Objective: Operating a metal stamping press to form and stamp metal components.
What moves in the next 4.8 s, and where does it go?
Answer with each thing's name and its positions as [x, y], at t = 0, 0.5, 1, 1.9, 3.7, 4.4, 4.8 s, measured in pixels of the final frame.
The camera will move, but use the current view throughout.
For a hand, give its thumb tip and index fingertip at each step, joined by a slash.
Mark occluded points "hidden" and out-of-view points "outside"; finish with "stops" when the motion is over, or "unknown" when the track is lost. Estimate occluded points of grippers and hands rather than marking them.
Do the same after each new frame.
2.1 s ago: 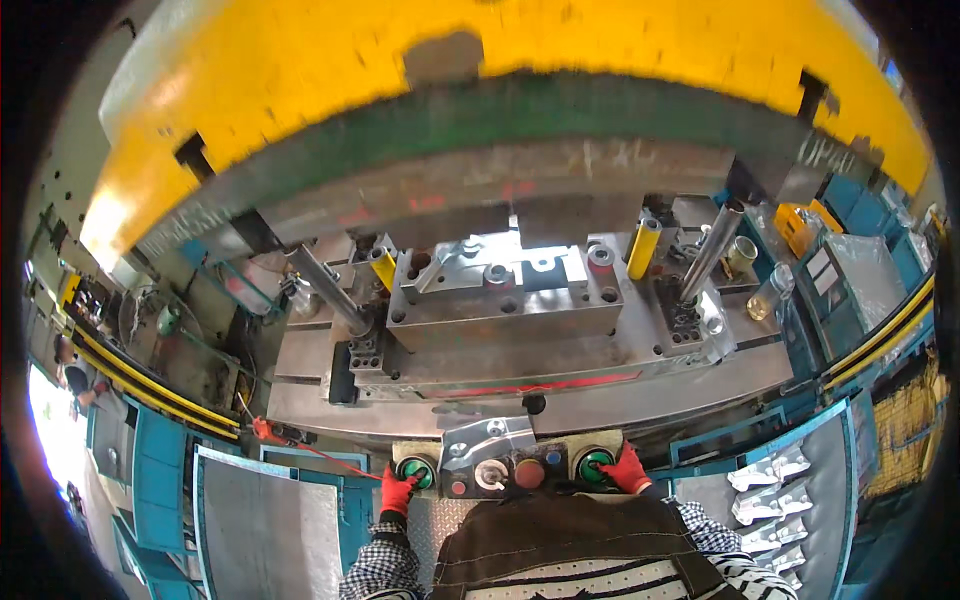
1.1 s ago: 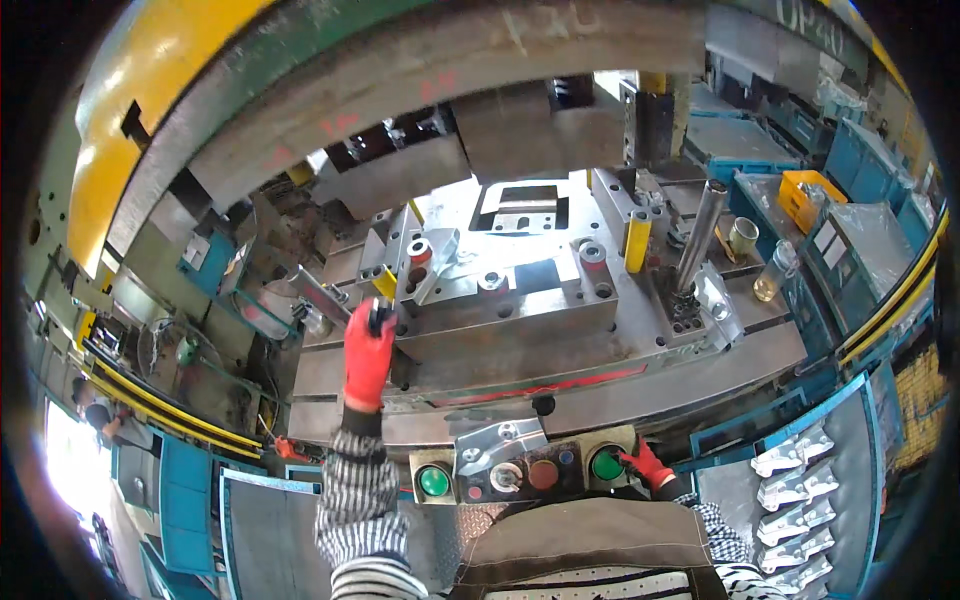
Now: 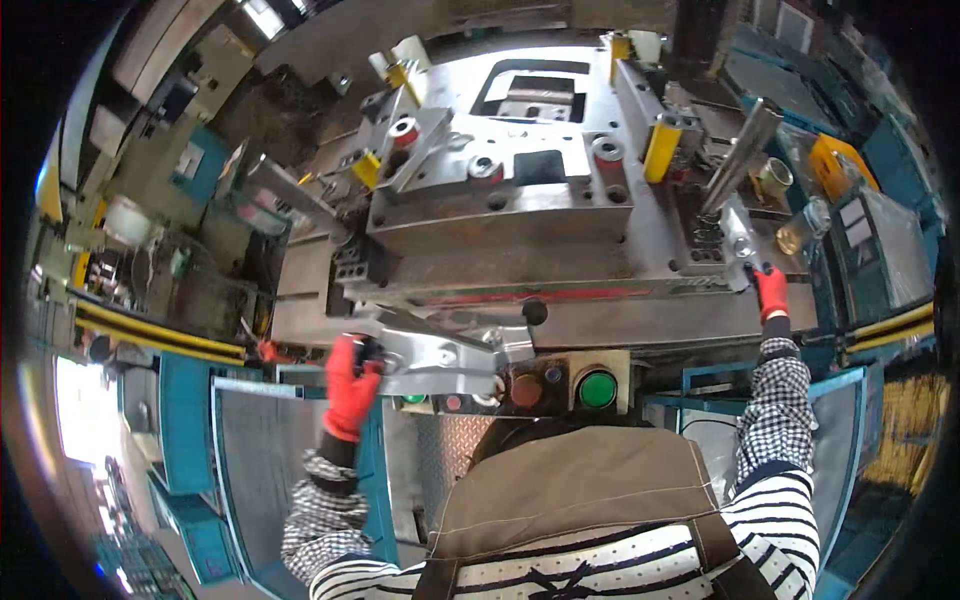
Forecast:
stamped silver metal bracket: [427, 357] [484, 346] stops
stamped silver metal bracket: [739, 246] [772, 265] [610, 205] [471, 142] hidden [501, 136] [487, 119]
left hand: [367, 354]/[358, 331] [440, 367]/[417, 355] [443, 365]/[431, 339] [387, 388]/[361, 373] [412, 384]/[395, 366] [450, 122]/[427, 97] [396, 122]/[379, 93]
right hand: [748, 267]/[760, 263] [806, 315]/[804, 303] [680, 212]/[672, 190] [520, 159]/[528, 118] [594, 386]/[625, 355] [651, 384]/[664, 371] [752, 297]/[772, 288]

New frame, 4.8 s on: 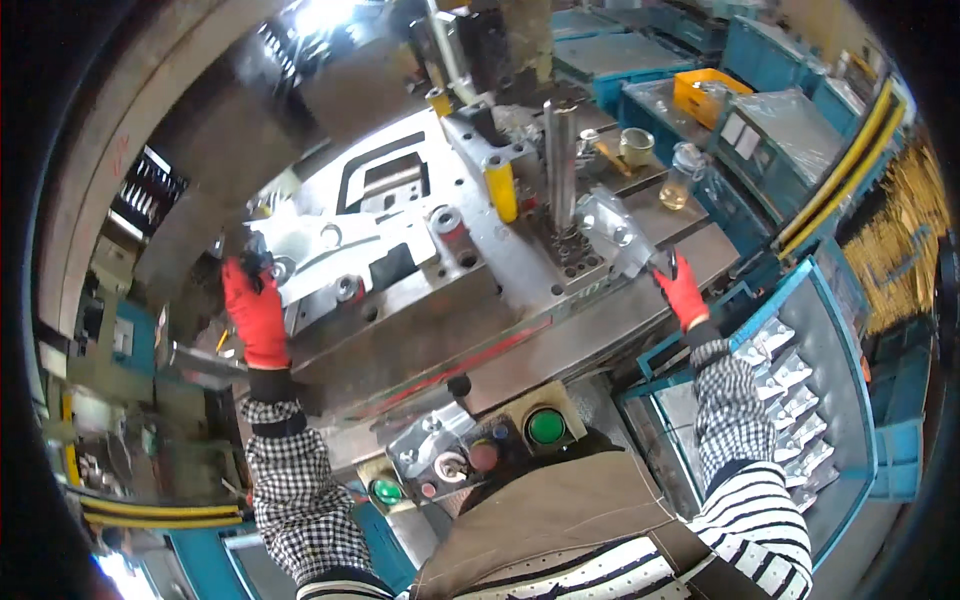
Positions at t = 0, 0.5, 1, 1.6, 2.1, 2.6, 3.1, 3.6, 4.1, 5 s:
stamped silver metal bracket: [330, 244] [390, 456] [424, 437] stops
stamped silver metal bracket: [618, 232] [635, 219] [679, 255] [361, 228] [373, 241] [359, 253] [359, 253] hidden hidden [340, 260]
left hand: [262, 277]/[239, 257] [353, 480]/[341, 462] [398, 469]/[377, 458] [386, 483]/[361, 473] [375, 522]/[356, 517] [394, 487]/[374, 480] [394, 488]/[371, 482] [392, 487]/[366, 478] [385, 491]/[370, 480] [289, 261]/[267, 247]
right hand: [653, 271]/[670, 251] [656, 224]/[662, 210] [739, 291]/[734, 271] [421, 183]/[415, 186] [398, 226]/[400, 203] [563, 412]/[567, 375] [550, 424]/[556, 386] [551, 421]/[556, 387] [547, 423]/[545, 391] [654, 327]/[665, 309]

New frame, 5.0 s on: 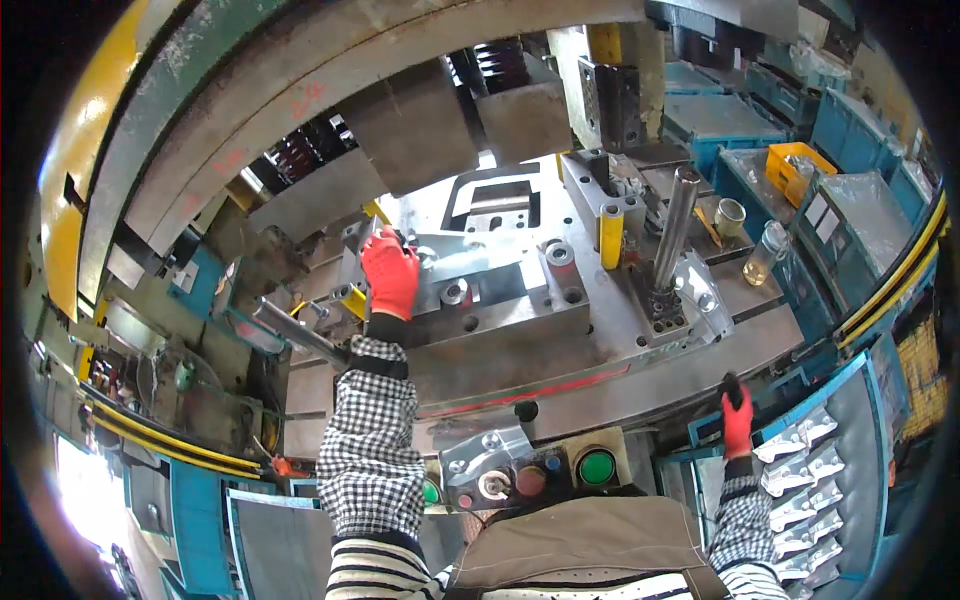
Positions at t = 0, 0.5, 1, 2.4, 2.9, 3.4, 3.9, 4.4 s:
stamped silver metal bracket: [458, 261] [415, 425] [489, 439] [488, 446] stops
stamped silver metal bracket: [701, 295] [706, 299] [724, 309] [466, 264] stops
left hand: [409, 248]/[391, 229] [356, 440]/[351, 416] [453, 459]/[437, 445] [399, 494]/[371, 481] [431, 489]/[406, 474] [434, 489]/[412, 470] [433, 486]/[407, 470] [400, 455]/[389, 452]
right hand: [719, 397]/[733, 382] [729, 321]/[735, 314] [770, 318]/[766, 308] [503, 254]/[507, 220] [603, 466]/[619, 427] [600, 465]/[632, 429] [599, 464]/[631, 428] [598, 462]/[614, 428]

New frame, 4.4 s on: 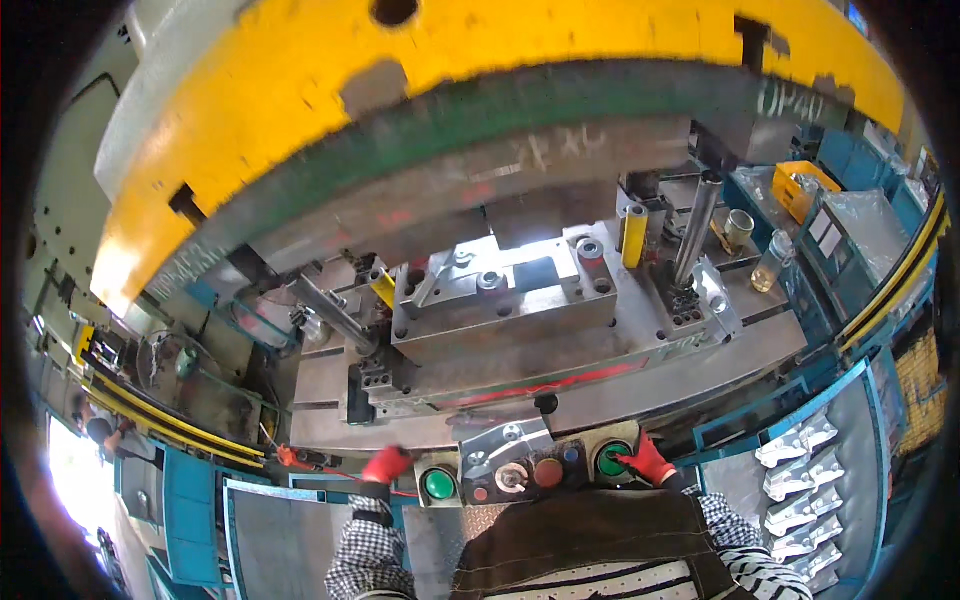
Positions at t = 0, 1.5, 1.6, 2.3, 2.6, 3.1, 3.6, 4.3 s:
stamped silver metal bracket: [489, 262] [519, 425] [520, 425] [507, 441] stops
stamped silver metal bracket: [715, 300] [736, 297] [736, 296] [615, 308] [511, 238] [494, 262] stops
left hand: [417, 450]/[405, 447] [472, 452]/[463, 434] [475, 450]/[465, 433] [472, 463]/[459, 440] [441, 492]/[417, 476] [421, 506]/[400, 495] [446, 490]/[419, 479] [449, 489]/[422, 479]
right hand: [613, 457]/[629, 425] [756, 297]/[759, 291] [759, 297]/[760, 291] [693, 291]/[676, 281] [554, 214]/[550, 217] [533, 245]/[542, 227] [628, 456]/[635, 424] [613, 461]/[629, 431]

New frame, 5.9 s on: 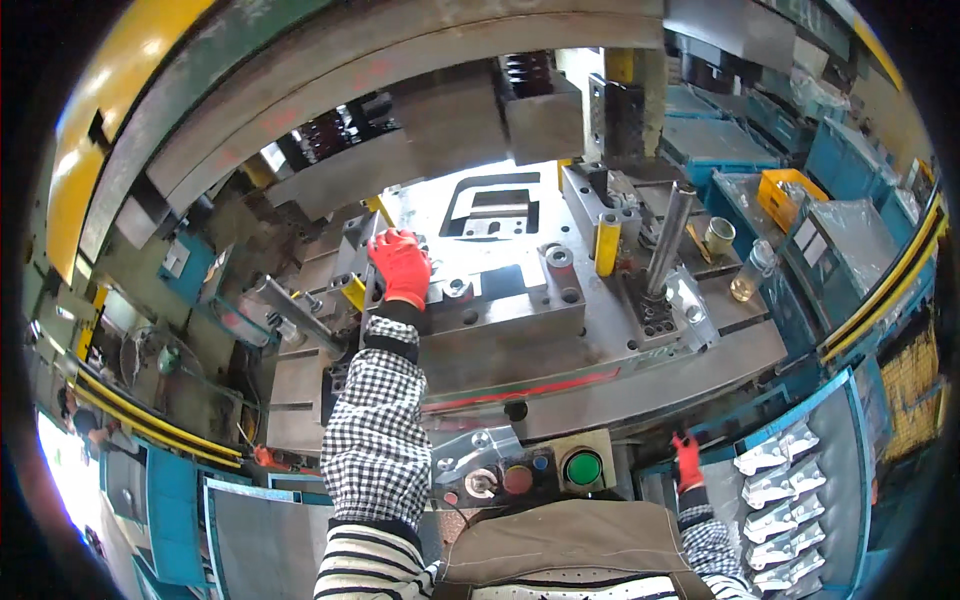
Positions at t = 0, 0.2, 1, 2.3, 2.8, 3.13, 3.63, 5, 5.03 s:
stamped silver metal bracket: [458, 262] [425, 253] [491, 428] [476, 448] stops
stamped silver metal bracket: [689, 307] [689, 307] [718, 303] [455, 268] [474, 260] [474, 260] [474, 260] [454, 263] [461, 260]
left hand: [419, 252]/[401, 236] [378, 248]/[363, 228] [448, 453]/[436, 435] [383, 528]/[362, 518] [413, 495]/[381, 481] [418, 491]/[391, 477] [417, 489]/[391, 476] [408, 255]/[386, 236] [414, 254]/[392, 236]
right hand: [668, 436]/[675, 427] [695, 369]/[706, 352] [739, 299]/[746, 289] [500, 250]/[493, 246] [604, 456]/[587, 428] [586, 470]/[600, 438] [589, 467]/[603, 439] [617, 456]/[626, 441] [626, 455]/[635, 441]

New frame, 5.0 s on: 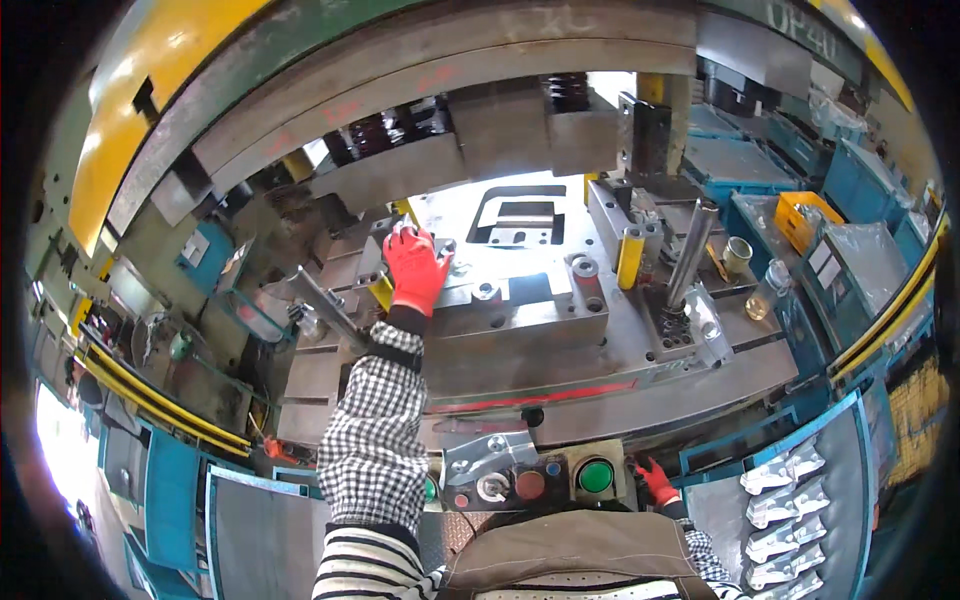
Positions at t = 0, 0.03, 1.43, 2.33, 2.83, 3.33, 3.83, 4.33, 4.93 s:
stamped silver metal bracket: [483, 267] [489, 265] [492, 448] stops
stamped silver metal bracket: [706, 325] [706, 325] [727, 332] [504, 258] [494, 268] stops
left hand: [441, 255]/[420, 235] [446, 254]/[426, 235] [450, 469]/[430, 453] [420, 489]/[402, 476] [391, 500]/[378, 488] [424, 490]/[396, 474] [426, 488]/[402, 470] [428, 487]/[400, 470] [400, 440]/[392, 433]
right hand: [628, 468]/[637, 453] [637, 467]/[646, 454] [767, 349]/[766, 341] [556, 231]/[552, 235] [514, 262]/[526, 225] [601, 479]/[618, 446] [598, 476]/[614, 449] [597, 476]/[615, 449] [598, 473]/[605, 448]

